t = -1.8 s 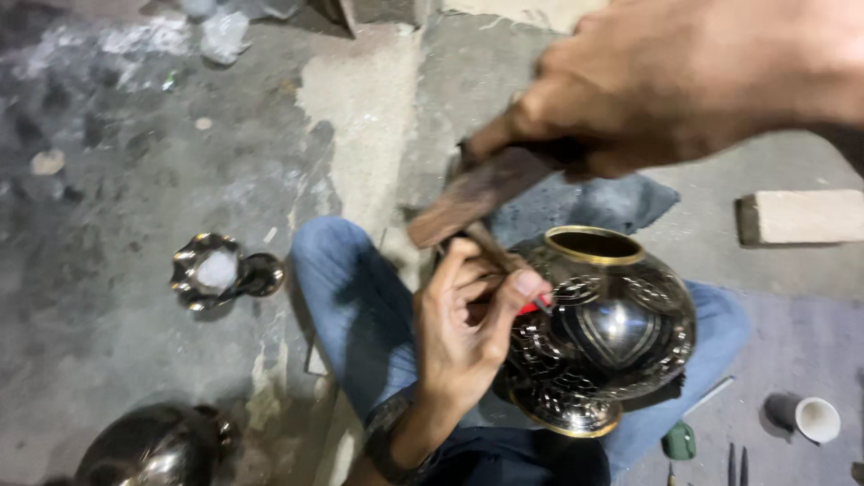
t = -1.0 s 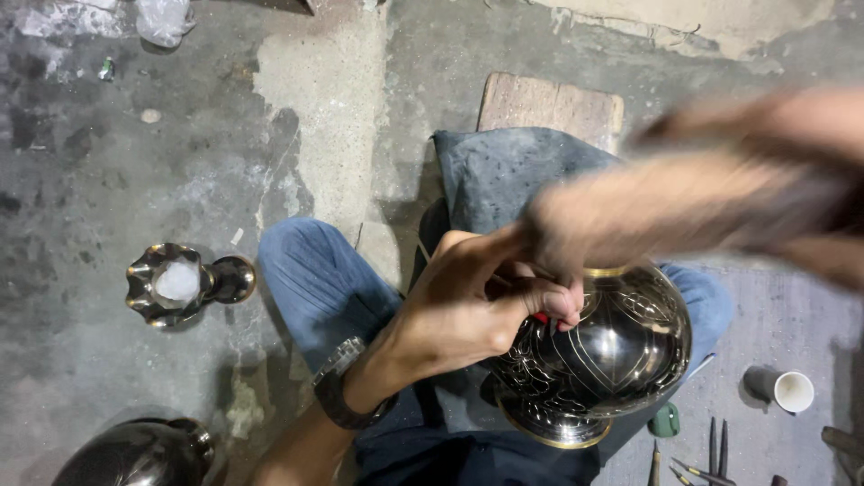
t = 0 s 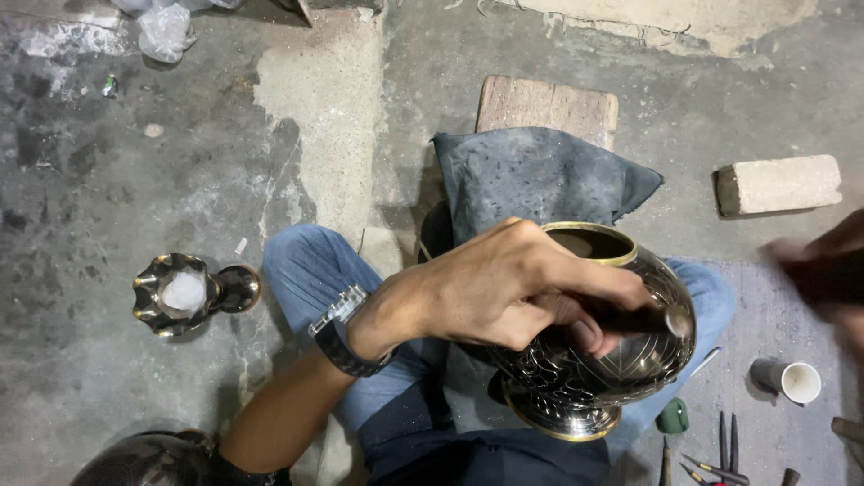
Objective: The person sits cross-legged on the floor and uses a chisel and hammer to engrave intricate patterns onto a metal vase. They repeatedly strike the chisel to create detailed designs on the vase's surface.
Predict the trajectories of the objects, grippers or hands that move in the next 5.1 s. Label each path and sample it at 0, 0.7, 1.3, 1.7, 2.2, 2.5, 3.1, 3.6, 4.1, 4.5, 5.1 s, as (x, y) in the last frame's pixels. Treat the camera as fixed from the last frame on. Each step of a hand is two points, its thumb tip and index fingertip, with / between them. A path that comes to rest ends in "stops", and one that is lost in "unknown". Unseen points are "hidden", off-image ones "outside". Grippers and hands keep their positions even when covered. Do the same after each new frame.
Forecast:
wooden mallet stick: (830, 279) (815, 280) (697, 232) (640, 212) (573, 138) (518, 197) (481, 225) (630, 104) (759, 57) (777, 188) (805, 387)
metal engraving chisel: (637, 321) (622, 290) (589, 288) (571, 282) (545, 270) (530, 278) (511, 292) (565, 260) (578, 267) (608, 298) (639, 376)
left hand: (552, 312)/(641, 301) (566, 302)/(620, 280) (572, 286)/(603, 289) (555, 291)/(582, 276) (545, 282)/(552, 282) (543, 281)/(544, 278) (536, 294)/(522, 287) (569, 284)/(572, 269) (561, 292)/(581, 280) (572, 307)/(614, 274) (550, 338)/(645, 357)
right hand: (766, 287)/(798, 253) (770, 242)/(797, 214) (714, 242)/(696, 165) (663, 214)/(647, 134) (660, 192)/(598, 146) (591, 156)/(511, 127) (549, 218)/(420, 186) (643, 204)/(636, 87) (667, 154)/(646, 116) (711, 213)/(689, 167) (758, 325)/(786, 289)

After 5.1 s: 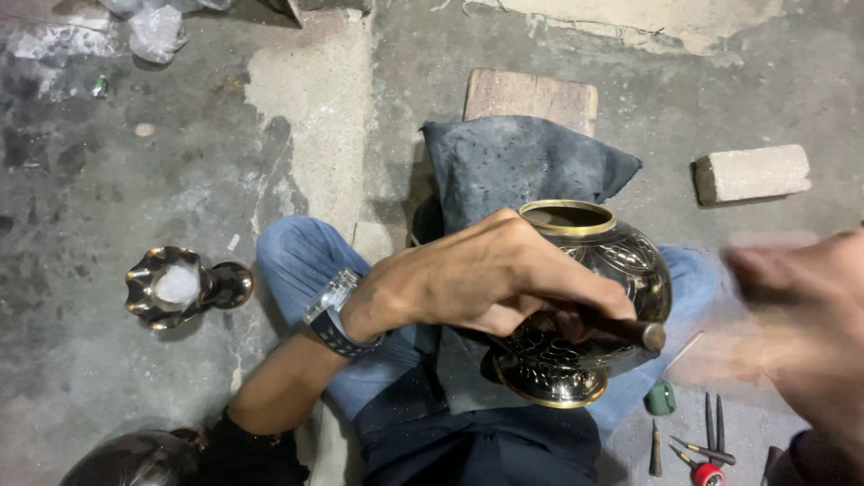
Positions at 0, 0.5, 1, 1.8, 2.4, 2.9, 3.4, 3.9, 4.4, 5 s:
wooden mallet stick: (769, 331) (783, 277) (806, 174) (545, 130) (527, 146) (790, 230) (817, 196) (784, 48) (685, 145) (714, 247)
metal engraving chisel: (618, 328) (540, 248) (570, 248) (508, 249) (499, 261) (465, 259) (511, 246) (526, 246) (577, 253) (621, 312)
left hand: (536, 301)/(622, 307) (547, 273)/(571, 242) (550, 268)/(584, 239) (529, 261)/(525, 259) (525, 276)/(514, 277) (493, 275)/(478, 254) (536, 267)/(534, 253) (540, 259)/(535, 251) (555, 275)/(580, 247) (564, 312)/(625, 295)
right hand: (726, 279)/(749, 241) (726, 252)/(753, 250) (717, 210)/(738, 200) (664, 150)/(573, 93) (597, 134)/(501, 80) (715, 228)/(725, 237) (754, 208)/(781, 206) (685, 132)/(674, 94) (713, 188)/(685, 136) (786, 296)/(784, 257)

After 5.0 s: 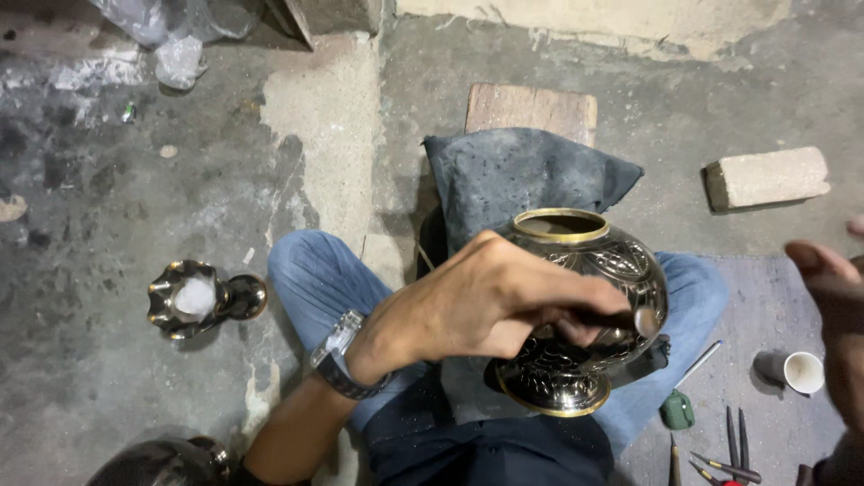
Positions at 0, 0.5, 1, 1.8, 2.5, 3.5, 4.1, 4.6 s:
wooden mallet stick: (713, 253) (743, 341) (842, 283) (804, 168) (533, 160) (631, 233) (633, 209) (652, 153)
metal engraving chisel: (614, 319) (602, 340) (512, 271) (565, 264) (501, 280) hidden (565, 291) (549, 284)
left hand: (559, 320)/(617, 302) (559, 345)/(626, 328) (528, 292)/(535, 266) (539, 281)/(570, 224) (524, 288)/(523, 291) (549, 305)/(556, 299) (544, 294)/(574, 280) (546, 298)/(560, 283)
right hand: (798, 303)/(795, 262) (765, 291)/(805, 249) (742, 273)/(774, 259) (735, 183)/(733, 143) (649, 167)/(598, 120) (685, 196)/(651, 154) (702, 202)/(651, 161) (701, 174)/(687, 124)

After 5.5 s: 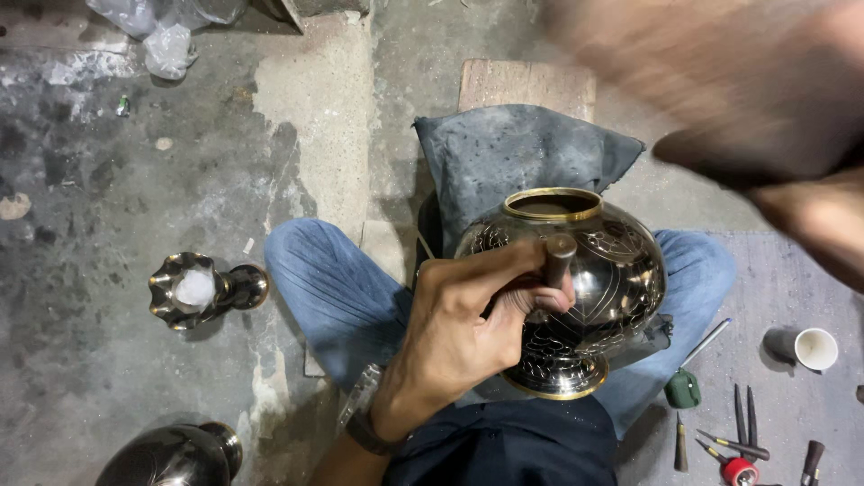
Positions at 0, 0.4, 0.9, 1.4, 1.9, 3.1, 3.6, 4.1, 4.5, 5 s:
wooden mallet stick: (729, 81) (638, 92) (566, 200) (548, 235) (530, 209) outside (739, 409) (843, 234) outside (618, 240)
metal engraving chisel: (556, 265) (551, 266) (534, 273) (516, 296) (510, 292) (645, 322) (657, 390) (578, 292) (603, 302) (550, 308)
left hand: (536, 282)/(557, 257) (538, 286)/(556, 253) (533, 282)/(549, 280) (526, 300)/(528, 301) (532, 300)/(527, 301) (575, 310)/(621, 314) (562, 345)/(688, 386) (564, 300)/(596, 276) (551, 310)/(598, 292) (547, 305)/(564, 301)
right hand: (705, 181)/(650, 127) (721, 181)/(661, 130) (689, 155)/(646, 127) (673, 188)/(561, 129) (678, 179)/(638, 123) (804, 293)/(850, 280) (736, 320)/(783, 327) (721, 282)/(749, 267) (734, 186)/(766, 165) (761, 235)/(708, 168)

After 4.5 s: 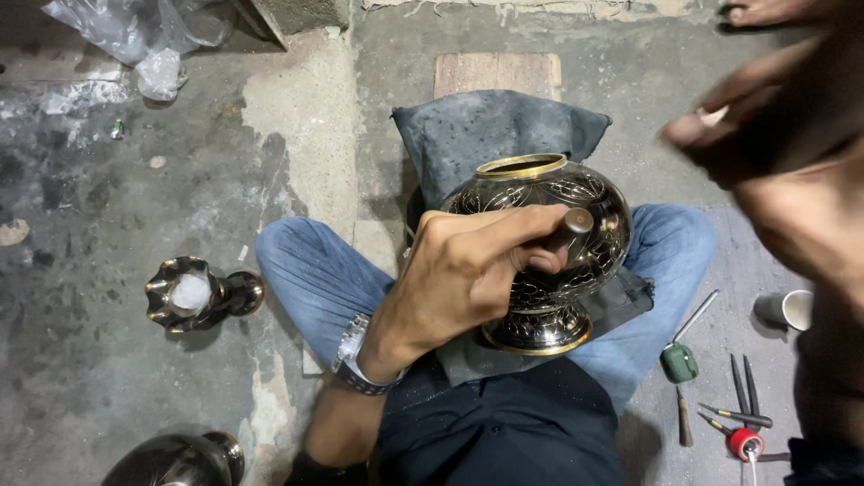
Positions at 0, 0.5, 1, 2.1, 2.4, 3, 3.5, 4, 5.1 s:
wooden mallet stick: (803, 115) (575, 176) (404, 227) (595, 186) (712, 148) (830, 233) (815, 267) (712, 310) (731, 135)
metal engraving chisel: (566, 232) (519, 246) (492, 254) (551, 246) (567, 244) (609, 257) (625, 276) (637, 307) (564, 245)
left hand: (520, 247)/(559, 221) (517, 244)/(532, 237) (498, 256)/(510, 253) (535, 256)/(552, 233) (546, 256)/(573, 228) (566, 268)/(608, 243) (568, 280)/(630, 272) (553, 288)/(644, 297) (522, 260)/(558, 239)
right hand: (672, 113)/(698, 93) (700, 153)/(643, 94) (575, 160)/(551, 120) (690, 155)/(608, 99) (753, 176)/(723, 100) (764, 199)/(781, 236) (734, 243)/(776, 222) (698, 262)/(727, 255) (690, 180)/(668, 133)

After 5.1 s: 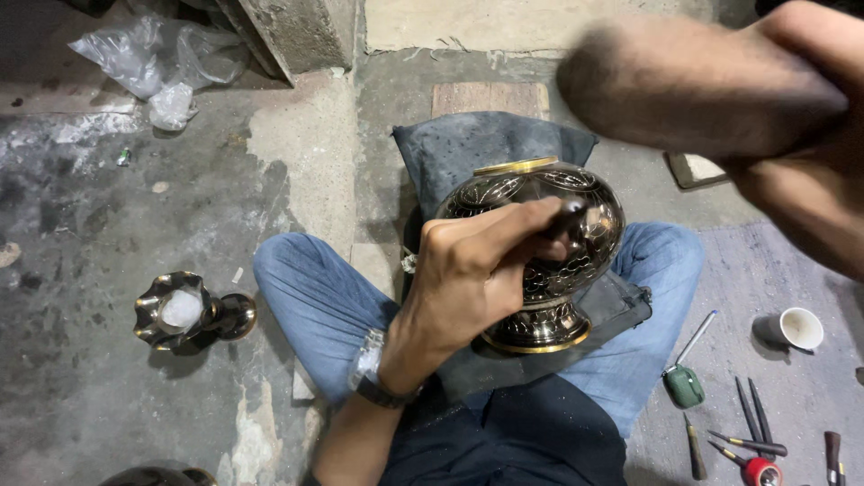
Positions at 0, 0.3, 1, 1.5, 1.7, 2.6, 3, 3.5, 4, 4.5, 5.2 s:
wooden mallet stick: (709, 92) (768, 57) (588, 147) (634, 112) (687, 106) (805, 276) (787, 286) (773, 265) (758, 225) (730, 159) (696, 82)
metal engraving chisel: (562, 221) (539, 227) (526, 232) (547, 230) (563, 222) (646, 274) (655, 296) (506, 105) (587, 157) (589, 182) (462, 130)
left hand: (521, 240)/(556, 214) (531, 238)/(545, 211) (526, 238)/(533, 213) (538, 239)/(554, 231) (541, 237)/(557, 219) (569, 256)/(671, 246) (590, 259)/(682, 266) (513, 149)/(518, 106) (544, 187)/(588, 168) (555, 196)/(608, 160) (477, 140)/(476, 120)
right hand: (676, 141)/(652, 95) (676, 156)/(639, 108) (697, 163)/(644, 82) (737, 159)/(676, 100) (736, 156)/(694, 103) (723, 239)/(755, 241) (689, 282)/(720, 267) (723, 250)/(756, 243) (708, 209)/(729, 207) (742, 199)/(751, 185) (666, 140)/(659, 111)

